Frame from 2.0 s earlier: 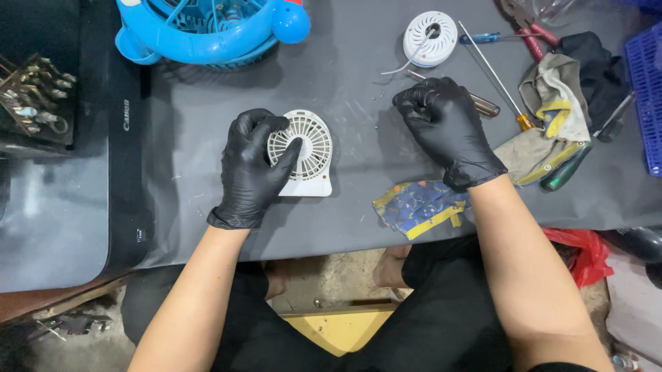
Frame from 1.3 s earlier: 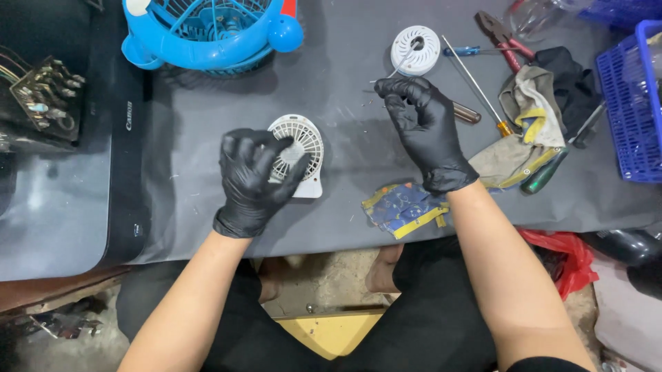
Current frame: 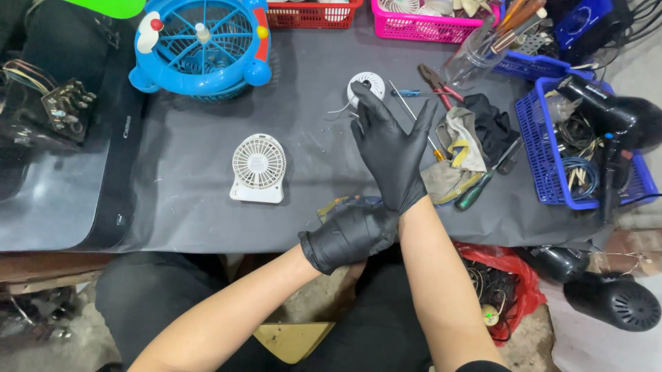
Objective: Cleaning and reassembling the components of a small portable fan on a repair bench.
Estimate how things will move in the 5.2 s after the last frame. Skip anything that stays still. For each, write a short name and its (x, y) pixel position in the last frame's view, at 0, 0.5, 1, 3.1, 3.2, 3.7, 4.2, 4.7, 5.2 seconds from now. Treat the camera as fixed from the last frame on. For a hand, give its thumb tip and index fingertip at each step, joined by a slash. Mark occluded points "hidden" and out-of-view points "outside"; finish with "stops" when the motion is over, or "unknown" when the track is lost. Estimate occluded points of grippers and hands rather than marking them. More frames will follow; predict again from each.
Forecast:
left hand: (390, 212)/(392, 219) (381, 204)/(372, 199) (368, 187)/(361, 198) (395, 221)/(392, 218) (395, 222)/(392, 219) (384, 207)/(374, 210) (275, 166)/(266, 141) (246, 155)/(234, 139) (257, 159)/(245, 146)
right hand: (433, 106)/(363, 81) (387, 108)/(366, 85) (333, 124)/(373, 78) (420, 117)/(370, 85) (417, 115)/(388, 78) (366, 112)/(350, 119) (362, 116)/(361, 136) (324, 149)/(322, 141) (319, 150)/(318, 146)

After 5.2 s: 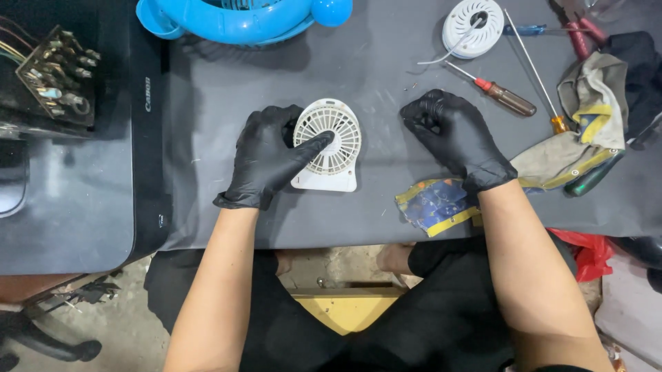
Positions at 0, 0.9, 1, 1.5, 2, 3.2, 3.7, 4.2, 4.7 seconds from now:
white portable fan with flat base: (328, 146) (351, 188) (352, 189) (352, 189) (354, 190) (355, 195) stops
left hand: (329, 140)/(309, 119) (359, 184)/(330, 161) (359, 186)/(330, 163) (359, 183)/(329, 164) (365, 188)/(335, 168) (362, 192)/(337, 166) stops
right hand: (406, 122)/(406, 117) (375, 141)/(382, 137) (374, 142)/(378, 139) (370, 146)/(376, 142) (370, 152)/(374, 146) (379, 152)/(378, 147) stops

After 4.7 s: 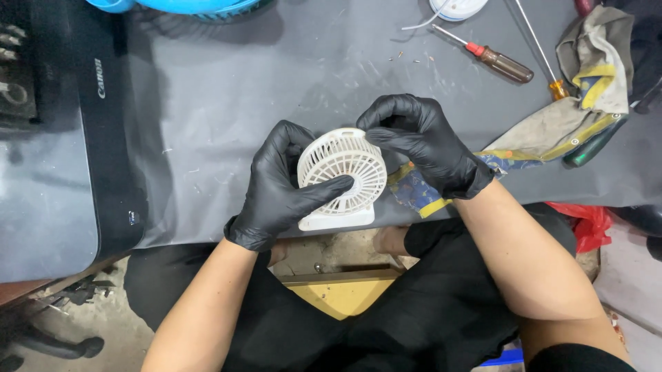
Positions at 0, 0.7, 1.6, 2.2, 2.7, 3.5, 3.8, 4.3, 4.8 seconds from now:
white portable fan with flat base: (341, 179) (341, 180) (341, 181) (342, 182) (326, 175) (323, 172) (320, 173) (307, 156) (304, 145)
long orange-handled screwdriver: (538, 45) (538, 45) (538, 45) (538, 45) (538, 45) (561, 21) (566, 29) outside (504, 9)
left hand: (347, 177)/(316, 150) (347, 177)/(315, 149) (347, 176)/(317, 150) (349, 175)/(321, 151) (328, 163)/(300, 147) (317, 154)/(297, 141) (313, 152)/(295, 141) (304, 139)/(276, 135) (302, 128)/(276, 119)
right hand: (360, 130)/(363, 126) (364, 128)/(363, 125) (363, 127)/(363, 123) (377, 104)/(365, 114) (490, 62)/(501, 35) (524, 40)/(531, 21) (540, 61)/(545, 48) (612, 3)/outside (413, 82)/(415, 68)

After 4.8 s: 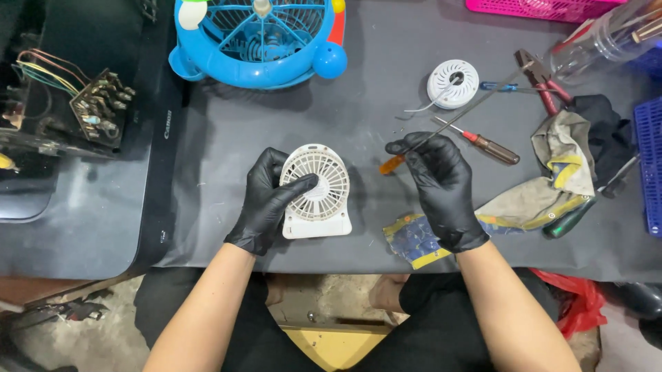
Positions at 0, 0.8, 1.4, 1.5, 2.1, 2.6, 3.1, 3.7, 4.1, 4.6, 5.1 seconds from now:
long orange-handled screwdriver: (451, 121) (365, 149) (435, 146) (427, 145) (425, 148) (425, 150) (425, 167) (433, 168) (411, 159) stops
left hand: (316, 177)/(296, 168) (313, 177)/(290, 168) (317, 178)/(291, 171) (317, 179)/(291, 171) (317, 181)/(290, 172) (319, 183)/(293, 173) (319, 185)/(292, 175) (315, 180)/(285, 173) stops
right hand: (407, 152)/(409, 142) (431, 156)/(440, 140) (524, 147)/(514, 143) (518, 149)/(507, 144) (520, 155)/(518, 148) (515, 160)/(516, 156) (505, 191)/(508, 188) (524, 197)/(519, 184) (500, 182)/(503, 178) stops

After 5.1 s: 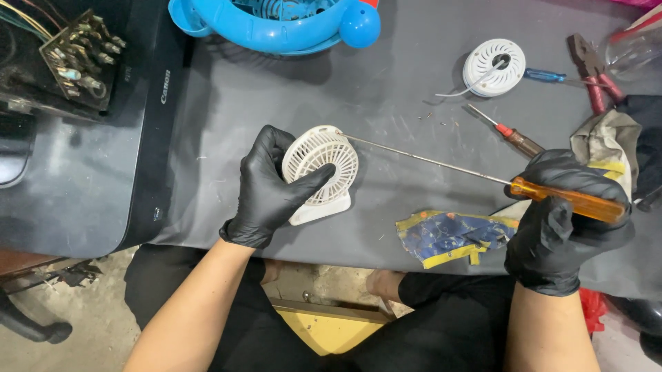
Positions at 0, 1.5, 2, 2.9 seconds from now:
white portable fan with flat base: (320, 175) (320, 175) (319, 175) (290, 165)
long orange-handled screwdriver: (491, 179) (492, 180) (491, 182) (444, 168)
left hand: (330, 167)/(297, 158) (330, 169)/(298, 158) (330, 169)/(297, 158) (302, 162)/(262, 154)
right hand: (557, 193)/(553, 185) (558, 196)/(553, 186) (555, 203)/(546, 190) (510, 187)/(511, 184)

